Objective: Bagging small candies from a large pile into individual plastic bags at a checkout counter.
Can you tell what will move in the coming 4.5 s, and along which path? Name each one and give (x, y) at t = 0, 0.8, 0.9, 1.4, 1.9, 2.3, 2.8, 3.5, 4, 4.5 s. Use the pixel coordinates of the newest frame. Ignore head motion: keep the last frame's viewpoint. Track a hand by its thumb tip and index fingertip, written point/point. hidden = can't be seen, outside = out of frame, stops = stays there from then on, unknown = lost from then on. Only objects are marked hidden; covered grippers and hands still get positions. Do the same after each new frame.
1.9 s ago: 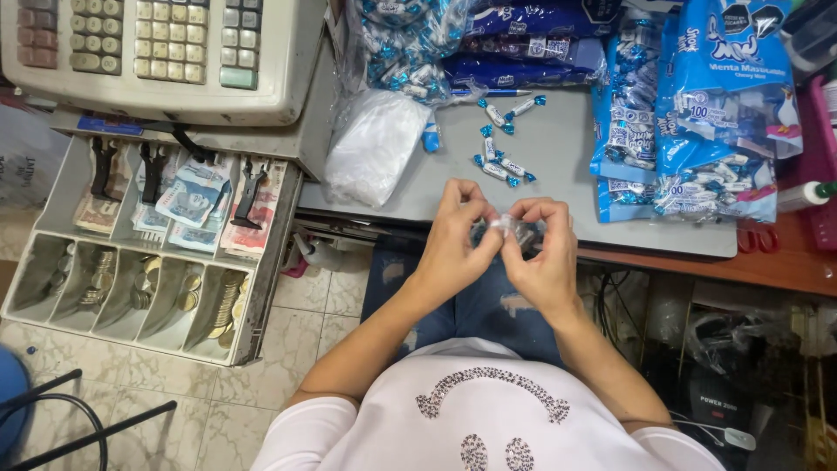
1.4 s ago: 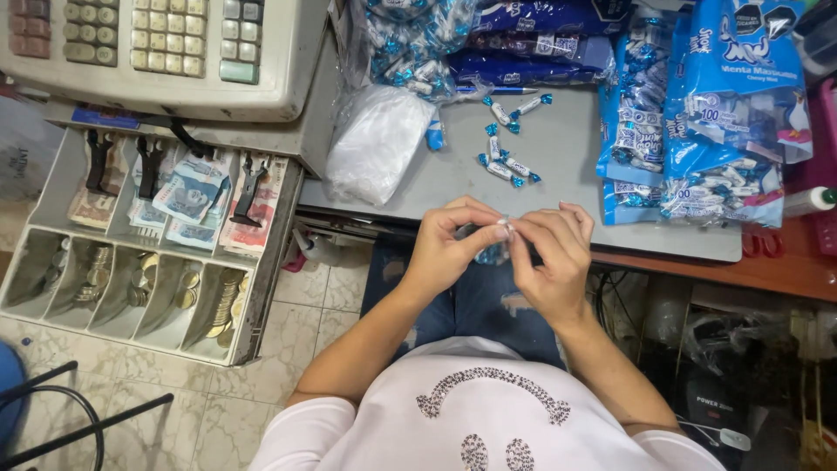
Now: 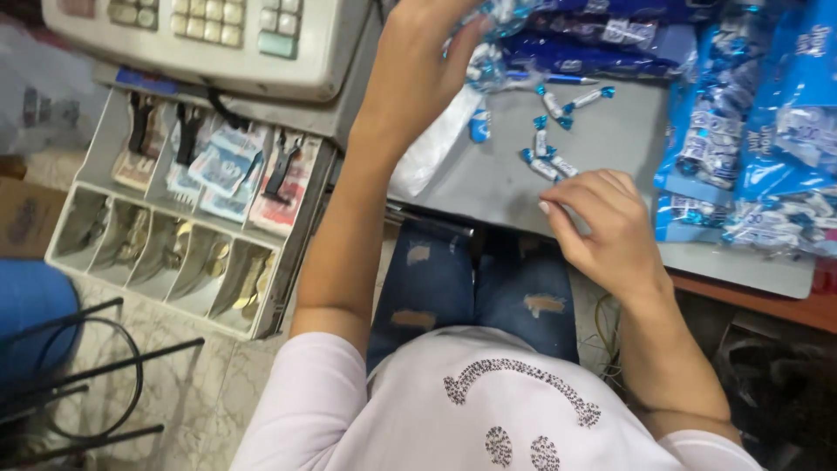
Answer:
white bundle of plastic bags: (434, 141) (438, 155) (446, 154) (407, 168) (420, 152) (431, 107) (408, 110) stops
blue Snow Mint candy bag: (785, 209) (785, 209) (785, 209) (785, 209) (785, 209) (785, 209) (806, 203) outside (722, 314) (457, 275)
red-handled scissors: (825, 280) (825, 280) (825, 280) (825, 280) (825, 280) (825, 280) (825, 280) (825, 280) (825, 280) (834, 261)
left hand: (467, 39)/(483, 19) (417, 167)/(418, 148) (431, 169)/(432, 145) (472, 178)/(481, 166) (476, 214)/(455, 159) (439, 157)/(450, 128) (518, 195)/(518, 170) (671, 261)/(689, 212) (607, 285)/(589, 275) (385, 266)/(414, 269)
right hand: (545, 200)/(542, 200) (483, 171)/(477, 164) (476, 201)/(466, 200) (482, 194)/(480, 195) (475, 183)/(472, 185) (555, 191)/(544, 189) (770, 224)/(773, 207) outside outside (819, 268)/outside

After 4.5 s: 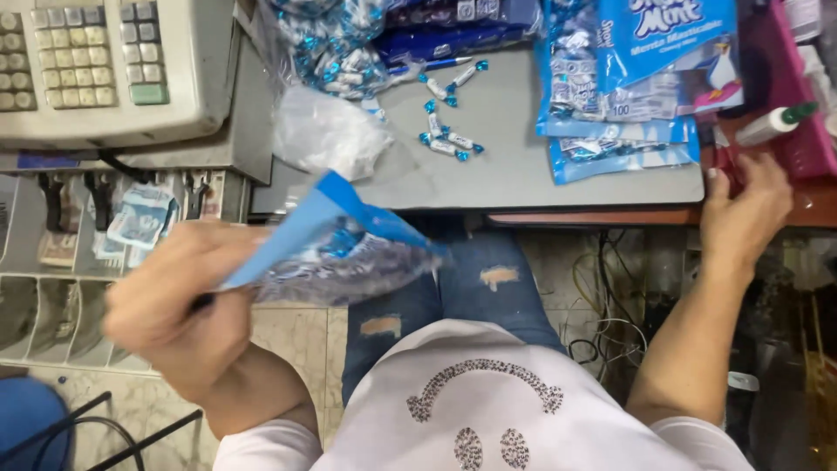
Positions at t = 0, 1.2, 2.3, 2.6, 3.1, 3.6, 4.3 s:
blue Snow Mint candy bag: (337, 249) (448, 100) (480, 98) (461, 107) (456, 105) (458, 106) (449, 104)
red-handled scissors: (726, 164) (549, 8) outside (699, 18) (639, 36) (617, 29) (548, 32)
left hand: (250, 251)/(274, 245) (412, 70)/(386, 57) (467, 64)/(446, 35) (471, 22)/(455, 31) (468, 18)/(459, 23) (495, 16)/(475, 24) (487, 4)/(469, 16)
right hand: (717, 173)/(742, 157) (512, 19)/outside outside (694, 73)/outside (666, 75)/(673, 32) (634, 56)/(657, 38) (559, 58)/(594, 51)

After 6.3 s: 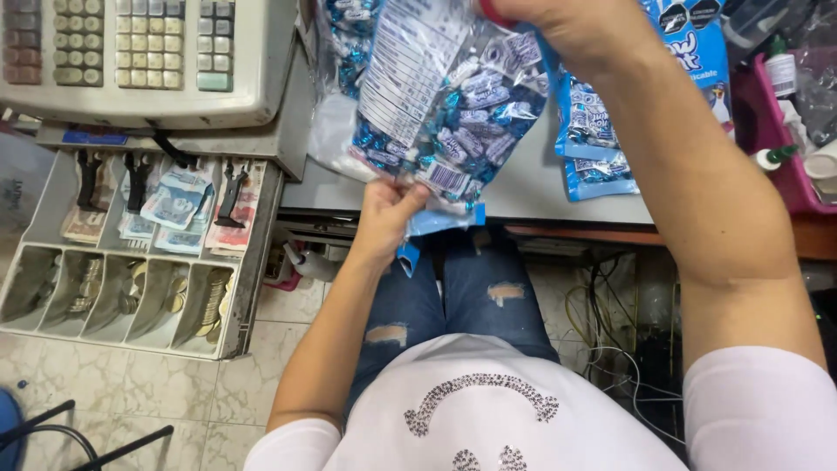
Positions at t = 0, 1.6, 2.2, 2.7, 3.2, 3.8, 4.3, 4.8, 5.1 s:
white bundle of plastic bags: (337, 137) (337, 137) (337, 137) (337, 137) (337, 137) (337, 137) (337, 137) (363, 130) (361, 130)
blue Snow Mint candy bag: (445, 98) hidden hidden (628, 86) (623, 67) (640, 76) stops
red-handled scissors: (494, 10) hidden hidden outside outside (752, 185) (735, 203) (735, 195) (735, 195)
blue strip of packaging: (438, 222) (437, 192) (436, 189) (433, 187) (433, 188) (528, 108) (388, 54) (389, 76) (389, 76)
left hand: (428, 188)/(430, 180) (522, 162)/(522, 126) (528, 164)/(503, 163) (522, 163)/(499, 166) (517, 161)/(499, 165) (496, 122)/(502, 107) (361, 64)/(382, 53) (422, 185)/(418, 167) (397, 165)/(407, 142)

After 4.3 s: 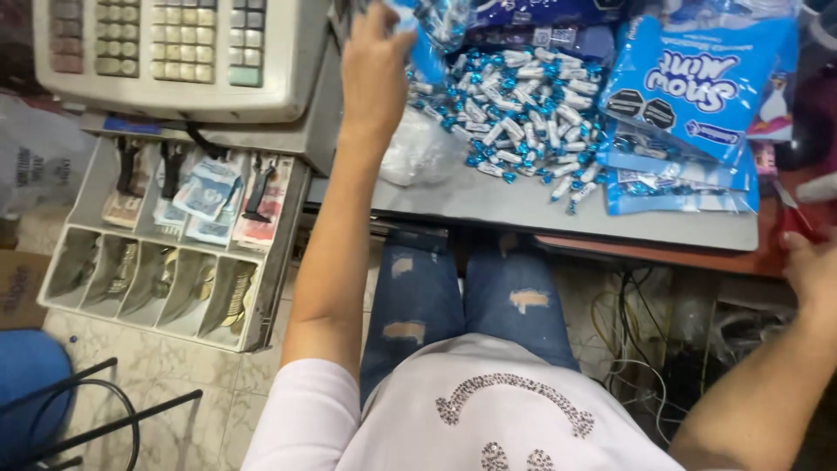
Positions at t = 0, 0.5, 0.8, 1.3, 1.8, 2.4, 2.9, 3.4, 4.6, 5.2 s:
white bundle of plastic bags: (416, 148) (387, 126) (385, 128) (377, 126) (380, 120) (373, 120) stops
blue strip of packaging: (418, 46) (401, 23) stops
small clear plastic bag: hidden hidden hidden (430, 142) (512, 114) (548, 62) (568, 15) outside (530, 18) (518, 26)
left hand: (390, 55)/(412, 44) (446, 185)/(443, 166) (420, 163)/(433, 140) (421, 163)/(426, 131) (404, 147)/(414, 131) (511, 28)/(518, 9) (484, 12)/outside (522, 20)/(501, 4) (514, 33)/(509, 24) (478, 16)/(521, 9)
right hand: (785, 228)/(809, 227) (800, 181)/(786, 178) (477, 167)/(466, 160) (433, 156)/(428, 146) (581, 58)/(581, 61) (565, 18)/outside outside (505, 49)/(531, 6) (561, 25)/(541, 12) (530, 85)/(552, 42)

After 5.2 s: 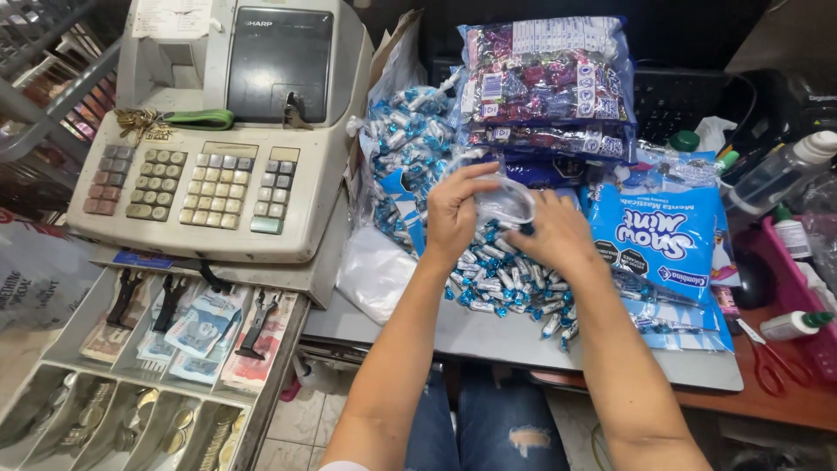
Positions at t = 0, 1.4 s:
small clear plastic bag: (500, 199) (537, 232)
left hand: (467, 189)/(502, 188) (523, 238)/(546, 202)
right hand: (511, 237)/(526, 204) (581, 178)/(581, 170)

